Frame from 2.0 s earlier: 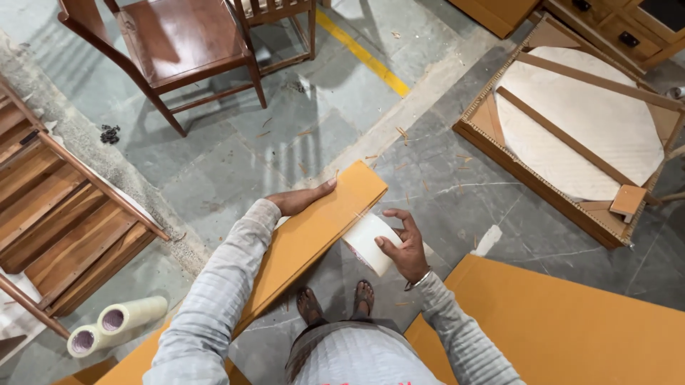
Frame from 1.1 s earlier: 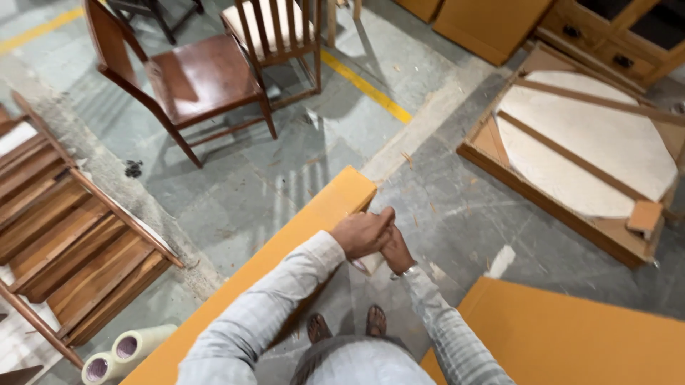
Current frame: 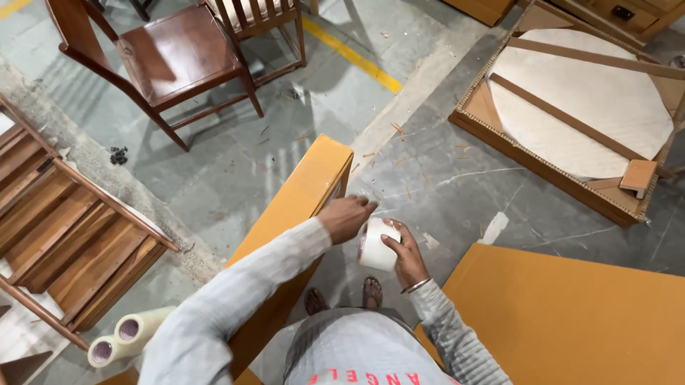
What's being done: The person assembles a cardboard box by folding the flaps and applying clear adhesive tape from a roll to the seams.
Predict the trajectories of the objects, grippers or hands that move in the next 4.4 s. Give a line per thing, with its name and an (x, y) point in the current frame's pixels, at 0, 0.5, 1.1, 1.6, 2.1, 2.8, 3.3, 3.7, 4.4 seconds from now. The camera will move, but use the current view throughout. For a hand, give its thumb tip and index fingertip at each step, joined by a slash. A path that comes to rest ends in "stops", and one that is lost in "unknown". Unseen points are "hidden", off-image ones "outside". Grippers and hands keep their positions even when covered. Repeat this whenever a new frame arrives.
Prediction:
roll of clear tape: (379, 244) (343, 217) (353, 215) (361, 237) (305, 307) (256, 368) (251, 366) (252, 352) (283, 343)
slim brown cardboard box: (278, 251) (282, 268) (288, 250) (291, 252) (231, 273) (231, 273) (270, 238) (248, 250) (246, 248)
left hand: (352, 213)/(362, 197) (312, 168)/(314, 150) (310, 175)/(327, 185) (277, 169)/(286, 173) (304, 297)/(291, 285) (162, 295)/(143, 301) (205, 294)/(201, 302) (186, 308)/(210, 282) (273, 343)/(271, 321)
right hand: (382, 234)/(380, 221) (347, 208)/(354, 196) (357, 204)/(364, 190) (361, 231)/(366, 215) (312, 327)/(309, 260) outside/(231, 339) (252, 361)/(250, 322) (249, 350)/(259, 317) (277, 324)/(275, 293)

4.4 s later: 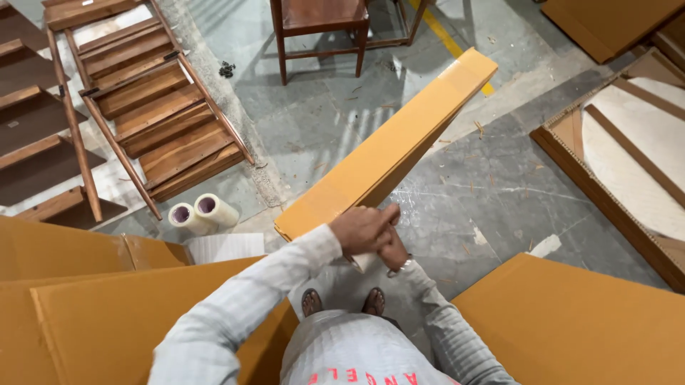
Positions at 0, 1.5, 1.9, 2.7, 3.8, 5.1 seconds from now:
roll of clear tape: (365, 258) (360, 239) (351, 253) (355, 244) (426, 293) outside
slim brown cardboard box: (391, 150) (402, 150) (392, 149) (391, 141) (390, 150) outside
left hand: (386, 237)/(387, 220) (338, 193)/(343, 173) (331, 192)/(340, 176) (325, 182)/(337, 171) (410, 171)/(384, 116) outside
right hand: (366, 239)/(370, 214) (367, 232)/(374, 220) (351, 258)/(363, 232) (357, 244)/(364, 229) (429, 283)/(436, 278) outside

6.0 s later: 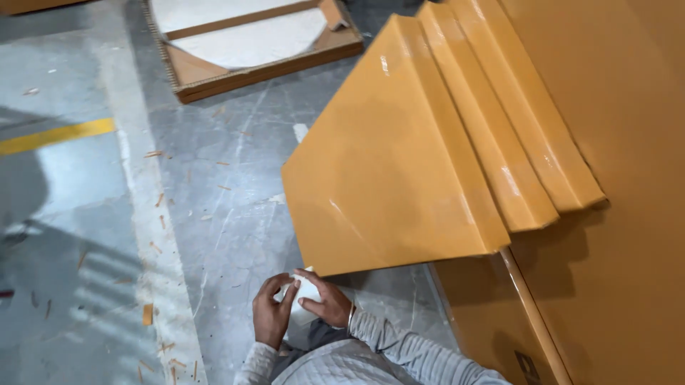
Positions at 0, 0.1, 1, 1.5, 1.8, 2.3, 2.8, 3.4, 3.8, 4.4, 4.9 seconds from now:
roll of clear tape: (301, 298) (289, 306) outside outside outside outside outside hidden outside outside outside
left hand: (298, 283)/(292, 278) (280, 292)/(275, 290) outside outside outside outside outside unknown
right hand: (302, 302)/(297, 270) (292, 317)/(284, 273) outside outside outside outside outside outside outside outside outside

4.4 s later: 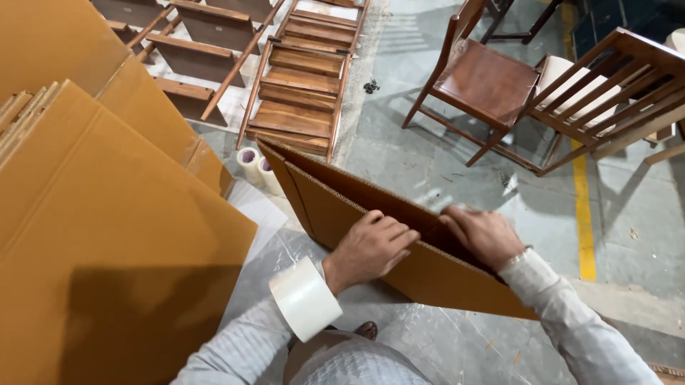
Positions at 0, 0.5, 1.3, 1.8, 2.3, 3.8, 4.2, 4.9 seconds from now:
roll of clear tape: (305, 298) (214, 235) (185, 218) (191, 257) (185, 262) (326, 261) (327, 262) (303, 257)
slim brown cardboard box marked 254: (391, 235) (389, 252) (418, 259) (411, 262) (417, 276) (378, 240) (377, 240) (370, 230)
left hand: (406, 255)/(410, 230) (307, 213)/(308, 209) (291, 200)/(288, 195) (269, 184)/(272, 185) (276, 202)/(277, 195) (422, 309)/(420, 292) (423, 307)/(413, 294) (403, 285)/(383, 267)
right hand: (446, 221)/(445, 215) (506, 303)/(512, 301) (556, 317)/(546, 306) (535, 319)/(530, 309) (546, 332)/(540, 323) (496, 343)/(503, 309) (505, 344)/(510, 314) (507, 311)/(508, 301)

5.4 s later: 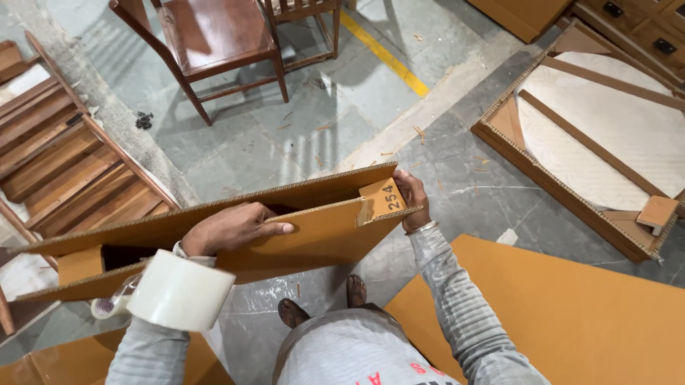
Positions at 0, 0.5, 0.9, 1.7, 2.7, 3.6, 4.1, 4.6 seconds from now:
roll of clear tape: (181, 291) (189, 299) (203, 329) (206, 326) (197, 324) (192, 318) (136, 306) (144, 339)
slim brown cardboard box marked 254: (230, 244) (238, 247) (235, 247) (232, 243) (210, 246) (225, 234) (232, 243) (229, 236)
left hand: (293, 229)/(273, 230) (297, 237)/(290, 223) (304, 263)/(296, 220) (291, 263)/(283, 221) (283, 269)/(282, 226) (282, 264)/(283, 223) (238, 272)/(237, 188) (246, 261)/(245, 223)
right hand: (407, 174)/(387, 173) (390, 197)/(390, 172) (386, 194)/(393, 178) (370, 203)/(375, 189) (345, 220)/(336, 205) (361, 260)/(354, 210) (367, 258)/(360, 213) (394, 232)/(409, 187)

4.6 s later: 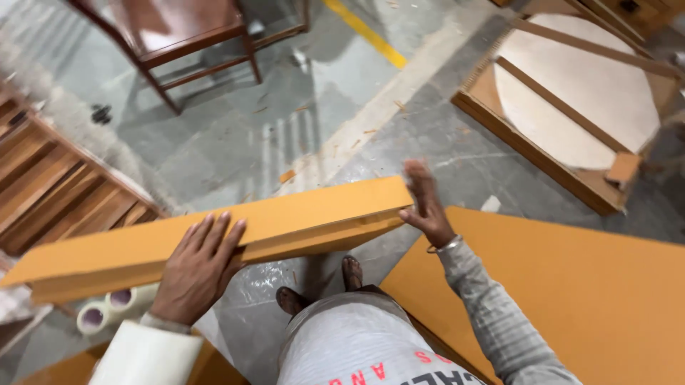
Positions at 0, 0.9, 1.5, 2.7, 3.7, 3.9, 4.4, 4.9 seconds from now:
roll of clear tape: (148, 357) (172, 349) (186, 371) (269, 305) (196, 333) (201, 319) (229, 316) (229, 318)
slim brown cardboard box marked 254: (225, 237) (224, 248) (210, 257) (261, 252) (258, 251) (279, 243) (278, 245) (265, 251)
left hand: (246, 261)/(241, 221) (245, 271)/(246, 240) (248, 263)/(248, 238) (281, 228)/(284, 221) (291, 269)/(268, 219) (295, 268)/(277, 214) (322, 265)/(283, 209) (317, 255)/(277, 213)
right hand: (397, 215)/(409, 167) (381, 172)/(398, 181) (263, 232)/(251, 206) (70, 338)/outside (436, 131)/(411, 129) (414, 163)/(389, 169) stops

